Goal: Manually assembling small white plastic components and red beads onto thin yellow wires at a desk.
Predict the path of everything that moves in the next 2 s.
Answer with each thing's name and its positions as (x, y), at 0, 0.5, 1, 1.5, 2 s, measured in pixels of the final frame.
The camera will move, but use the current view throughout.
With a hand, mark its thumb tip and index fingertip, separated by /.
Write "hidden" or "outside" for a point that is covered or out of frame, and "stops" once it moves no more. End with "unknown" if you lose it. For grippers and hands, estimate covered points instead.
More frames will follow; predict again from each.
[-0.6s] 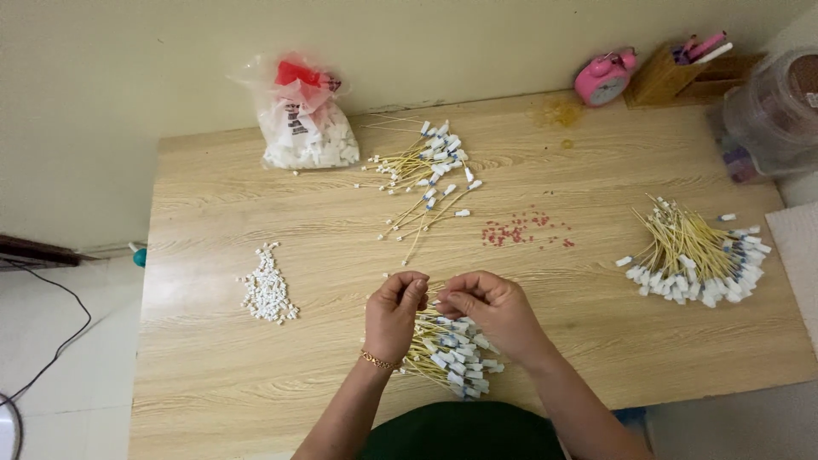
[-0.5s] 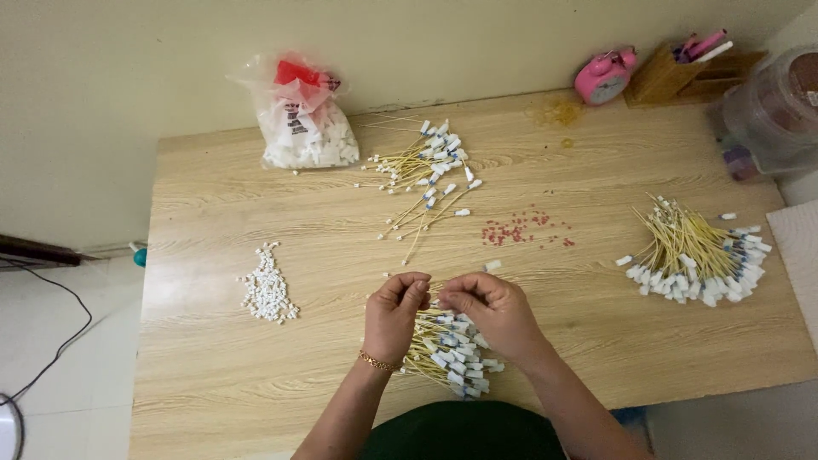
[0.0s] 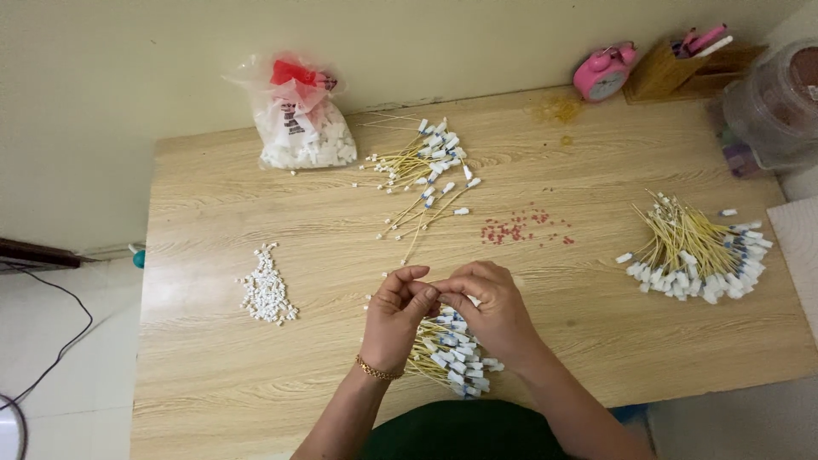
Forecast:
left hand: (431, 291)/(426, 272) (429, 292)/(426, 273) (423, 294)/(422, 274) (400, 300)/(395, 298) (410, 272)/(402, 269)
right hand: (441, 298)/(440, 288) (441, 299)/(439, 291) (438, 298)/(432, 294) (459, 292)/(456, 285) (500, 258)/(501, 250)

